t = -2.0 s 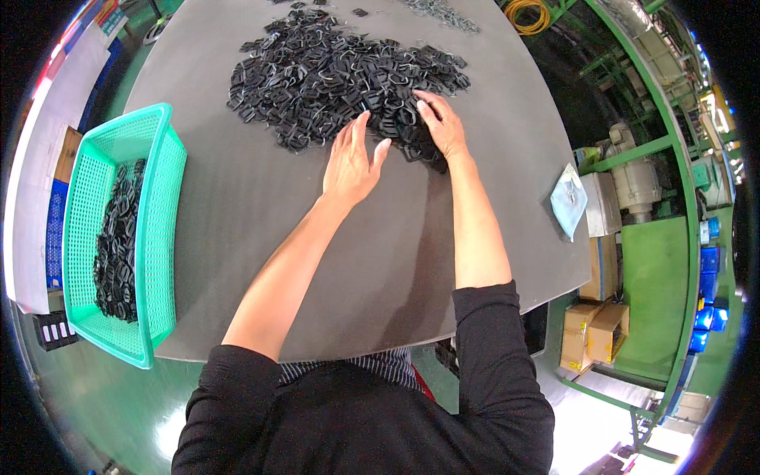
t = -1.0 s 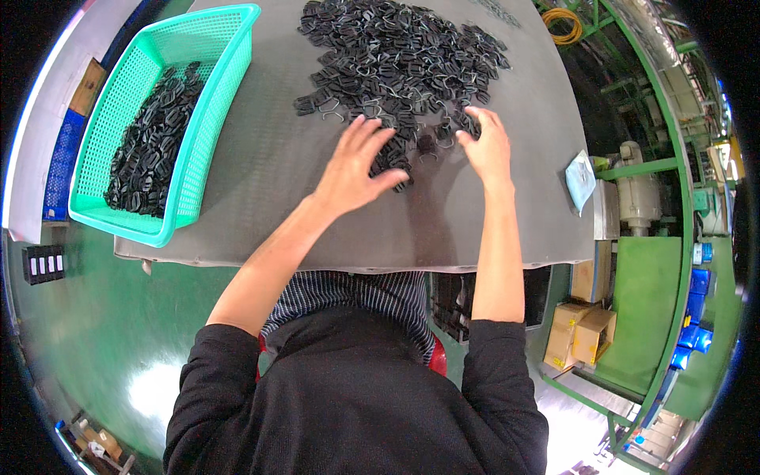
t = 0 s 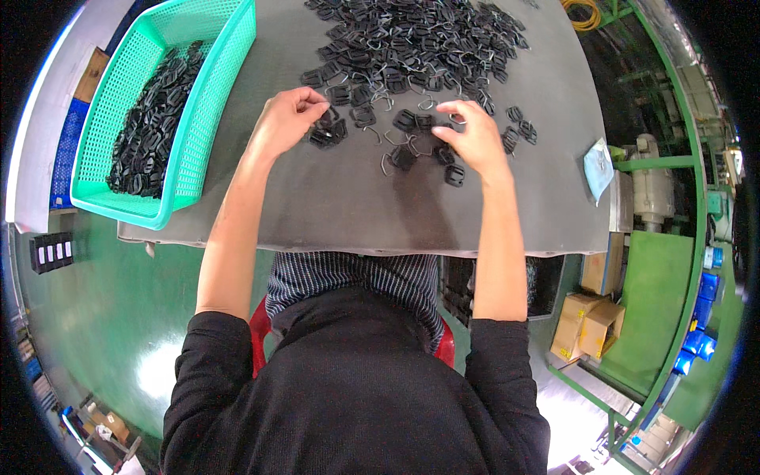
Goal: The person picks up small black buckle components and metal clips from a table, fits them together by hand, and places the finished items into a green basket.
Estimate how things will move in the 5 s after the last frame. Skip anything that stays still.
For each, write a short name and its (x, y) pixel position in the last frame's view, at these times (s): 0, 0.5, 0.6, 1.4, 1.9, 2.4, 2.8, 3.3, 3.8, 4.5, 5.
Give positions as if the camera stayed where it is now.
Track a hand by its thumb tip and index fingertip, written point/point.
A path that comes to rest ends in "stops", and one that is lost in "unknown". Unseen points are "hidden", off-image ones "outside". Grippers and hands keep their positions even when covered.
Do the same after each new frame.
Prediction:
handful of black buckles: (323, 110) (279, 115) (270, 118) (263, 101) (294, 82) (304, 71) (276, 81) (330, 91) (311, 66) hidden hidden
handful of black buckles: hidden hidden hidden (336, 32) (350, 44) (393, 34) (368, 51) (444, 70) (382, 69) (178, 43) hidden
left hand: (323, 104)/(321, 108) (278, 102)/(284, 103) (265, 96)/(276, 100) (265, 69)/(278, 84) (305, 80)/(292, 77) (315, 75)/(293, 64) (288, 70)/(290, 66) (338, 94)/(316, 90) (333, 66)/(316, 59) (133, 47)/(106, 39) (301, 117)/(291, 109)
right hand: (436, 130)/(443, 109) (342, 124)/(343, 108) (366, 107)/(372, 91) (335, 33)/(332, 25) (354, 44)/(366, 39) (378, 24)/(380, 29) (353, 58)/(363, 56) (426, 59)/(434, 68) (373, 86)/(387, 67) (179, 10)/outside (341, 94)/(357, 81)

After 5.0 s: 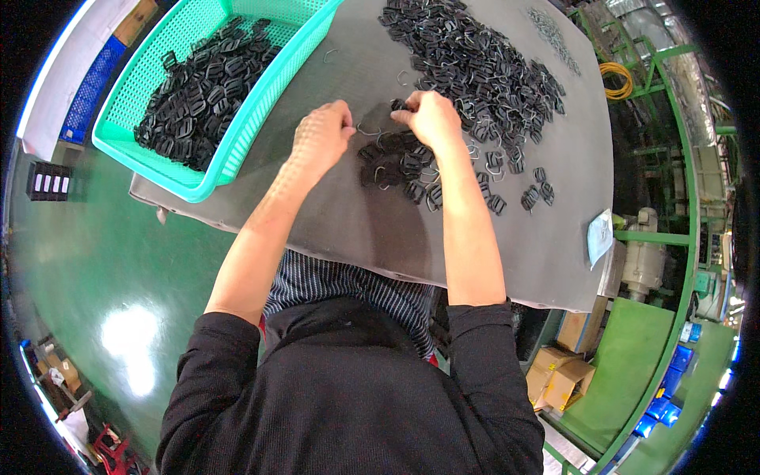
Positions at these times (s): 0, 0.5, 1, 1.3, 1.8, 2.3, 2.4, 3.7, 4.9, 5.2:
handful of black buckles: hidden (383, 135) (355, 132) (335, 130) (369, 153) (330, 152) (341, 168) hidden hidden hidden
handful of black buckles: (400, 107) (414, 132) (425, 123) (475, 146) (458, 142) (429, 156) (445, 152) hidden hidden hidden
handful of black buckles: hidden hidden hidden hidden hidden hidden hidden hidden (524, 202) (479, 180)
left hand: (352, 129)/(344, 117) (391, 145)/(376, 135) (413, 164)/(403, 148) (353, 116)/(349, 128) (380, 160)/(359, 148) (345, 120)/(357, 128) (360, 162)/(354, 158) (306, 52)/(291, 39) (459, 162)/(446, 147) (454, 110)/(449, 121)
right hand: (395, 117)/(411, 108) (406, 142)/(420, 129) (409, 135)/(426, 126) (465, 125)/(461, 120) (440, 138)/(447, 141) (417, 164)/(426, 160) (440, 158)/(444, 158) (435, 150)/(449, 151) (533, 181)/(527, 181) (477, 186)/(484, 184)

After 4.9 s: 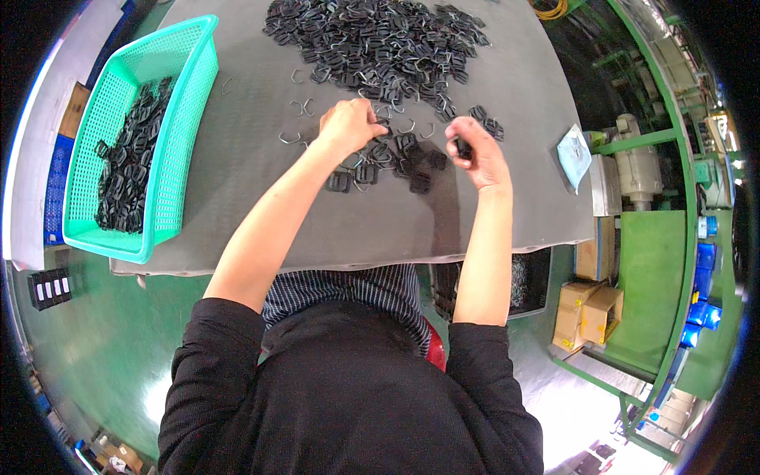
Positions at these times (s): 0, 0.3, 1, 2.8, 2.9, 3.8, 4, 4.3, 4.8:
handful of black buckles: hidden (316, 117) (304, 136) hidden hidden hidden hidden hidden hidden
handful of black buckles: (462, 147) (410, 142) (459, 157) hidden hidden hidden hidden hidden hidden
handful of black buckles: hidden hidden hidden hidden hidden (251, 169) (275, 163) (283, 154) (282, 147)
black plastic buckle: hidden hidden hidden hidden hidden (371, 175) (365, 179) (362, 182) (380, 160)
left hand: (382, 133)/(365, 123) (337, 86)/(340, 99) (330, 117)/(336, 118) (313, 139)/(309, 141) (312, 135)/(305, 143) (270, 148)/(278, 144) (288, 163)/(272, 154) (296, 156)/(287, 152) (287, 144)/(279, 138)
right hand: (461, 122)/(458, 125) (409, 150)/(418, 144) (456, 135)/(450, 139) (236, 75)/(245, 53) (290, 81)/(300, 67) (384, 170)/(396, 166) (372, 171)/(385, 165) (362, 182)/(374, 176) (367, 166)/(373, 159)

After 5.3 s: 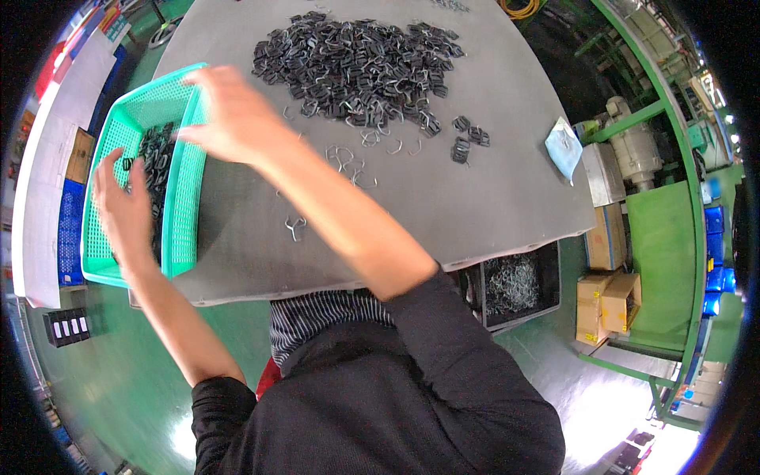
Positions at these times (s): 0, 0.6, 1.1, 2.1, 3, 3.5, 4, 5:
handful of black buckles: hidden hidden (348, 130) (347, 162) (354, 140) (327, 120) (346, 135) (381, 164)
handful of black buckles: hidden hidden (450, 132) (437, 137) (435, 142) (398, 133) (485, 152) (419, 130)
left hand: (137, 164)/(121, 152) (405, 127)/(417, 110) (356, 126)/(363, 105) (338, 152)/(345, 133) (357, 135)/(352, 133) (344, 92)/(348, 111) (390, 117)/(378, 110) (391, 171)/(379, 163)
right hand: (188, 139)/(195, 84) (424, 144)/(431, 116) (440, 131)/(432, 121) (431, 137)/(445, 137) (422, 130)/(425, 134) (393, 133)/(400, 129) (483, 139)/(482, 141) (414, 137)/(431, 132)

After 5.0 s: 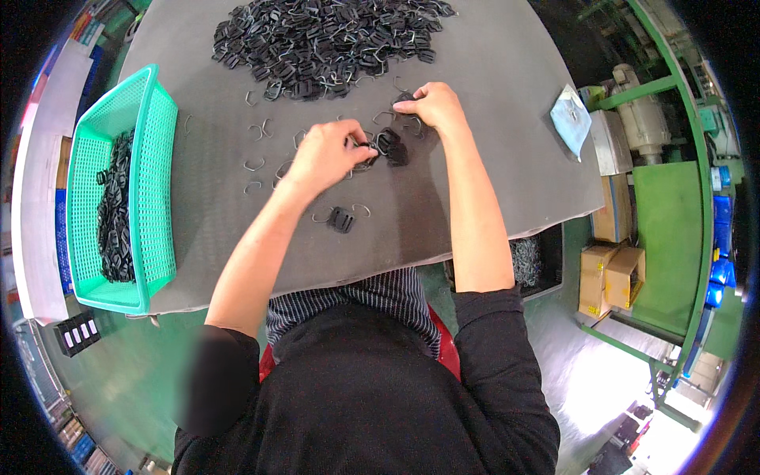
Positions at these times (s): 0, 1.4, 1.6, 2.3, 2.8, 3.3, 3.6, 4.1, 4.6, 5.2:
handful of black buckles: (360, 146) (192, 229) (135, 255) (185, 188) (196, 189) (196, 165) (203, 159) (256, 156) (262, 174) (288, 188)
handful of black buckles: (407, 101) (86, 228) hidden hidden hidden hidden hidden hidden hidden hidden
left hand: (372, 153)/(359, 144) (188, 225)/(197, 209) (129, 247)/(132, 225) (181, 180)/(191, 147) (184, 171)/(192, 160) (189, 164)/(187, 157) (194, 160)/(196, 150) (242, 148)/(247, 141) (284, 170)/(280, 160) (326, 191)/(328, 188)
right hand: (401, 110)/(421, 102) (74, 213)/(71, 167) (57, 214)/(58, 172) (204, 178)/(209, 183) (219, 175)/(219, 177) (208, 175)/(210, 140) (219, 166)/(217, 142) (268, 141)/(279, 138) (379, 109)/(376, 115) (392, 140)/(402, 126)

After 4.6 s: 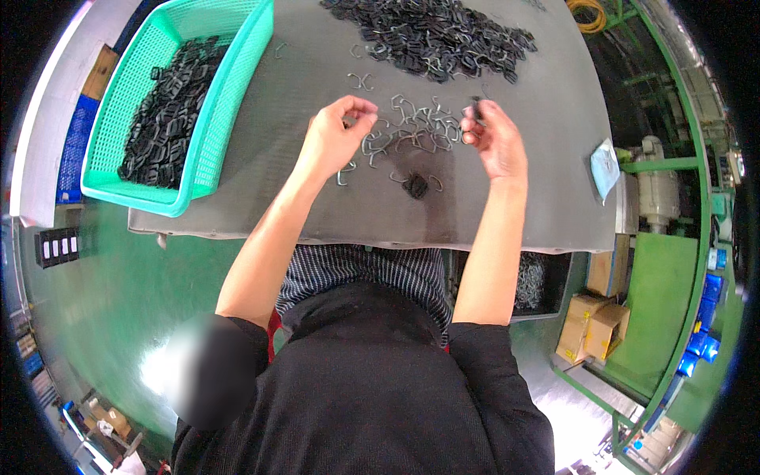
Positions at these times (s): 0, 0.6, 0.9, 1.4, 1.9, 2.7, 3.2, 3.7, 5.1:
handful of black buckles: (350, 120) (376, 140) (389, 151) hidden hidden hidden hidden hidden hidden
bunch of metal wire clips: (412, 126) (412, 126) (412, 126) (410, 127) (386, 112) (368, 143) hidden hidden hidden
left hand: (376, 123)/(371, 114) (409, 154)/(408, 153) (377, 111)/(400, 121) (165, 66)/(159, 59) (367, 89)/(364, 75) (310, 114)/(322, 105) (240, 133)/(262, 121) (344, 113)/(354, 114) (357, 82)/(359, 76)
right hand: (479, 101)/(472, 105) (467, 133)/(476, 125) (421, 129)/(432, 109) (450, 121)/(477, 103) (388, 112)/(395, 86) (368, 148)/(366, 124) (444, 136)/(453, 114) (555, 253)/(561, 245) (486, 118)/(498, 93)

